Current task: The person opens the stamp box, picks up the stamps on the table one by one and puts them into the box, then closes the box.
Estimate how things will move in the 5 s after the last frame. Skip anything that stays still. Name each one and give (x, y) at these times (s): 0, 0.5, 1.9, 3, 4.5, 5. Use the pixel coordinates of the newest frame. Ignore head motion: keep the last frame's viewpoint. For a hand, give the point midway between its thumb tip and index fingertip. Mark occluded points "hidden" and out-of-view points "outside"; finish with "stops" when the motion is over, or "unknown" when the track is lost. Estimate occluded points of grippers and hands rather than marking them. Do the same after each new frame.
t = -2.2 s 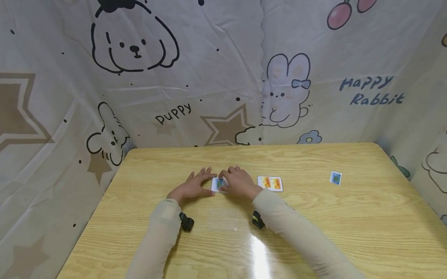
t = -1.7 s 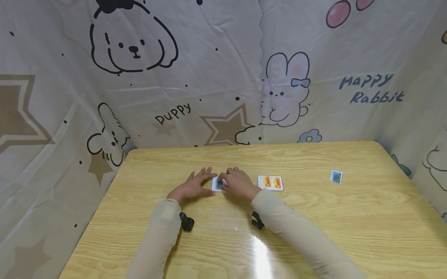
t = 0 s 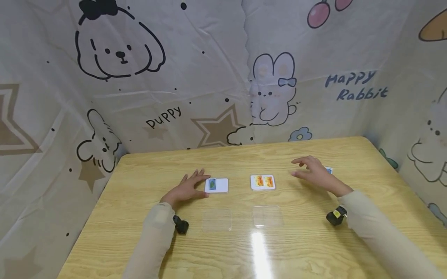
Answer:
blue-green stamp: (328, 170) (328, 170) (327, 172) (303, 165) (227, 179) (223, 183)
right hand: (289, 167) (309, 167) (323, 170) (298, 165) (226, 179) (222, 182)

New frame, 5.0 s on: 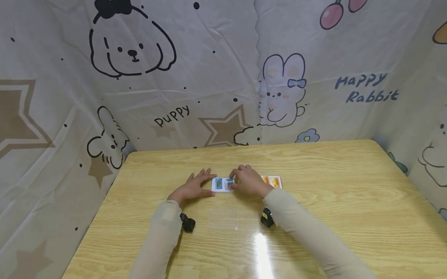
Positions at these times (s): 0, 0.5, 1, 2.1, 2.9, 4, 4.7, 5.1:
clear plastic box lid: (223, 219) (223, 219) (223, 219) (223, 219) (226, 219) (224, 185) stops
right hand: (229, 182) (229, 182) (229, 181) (227, 214) (231, 213) (229, 182) stops

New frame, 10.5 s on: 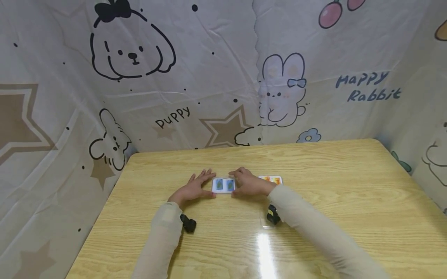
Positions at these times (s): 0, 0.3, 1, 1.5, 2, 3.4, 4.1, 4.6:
clear plastic box lid: (267, 221) (267, 221) (267, 221) (267, 221) (267, 221) (276, 191) (272, 183) hidden
left hand: (217, 183) (216, 180) (236, 171) (260, 173) (265, 177) unknown
right hand: (229, 182) (234, 180) (258, 191) (275, 205) (278, 214) (279, 191) (275, 182) unknown

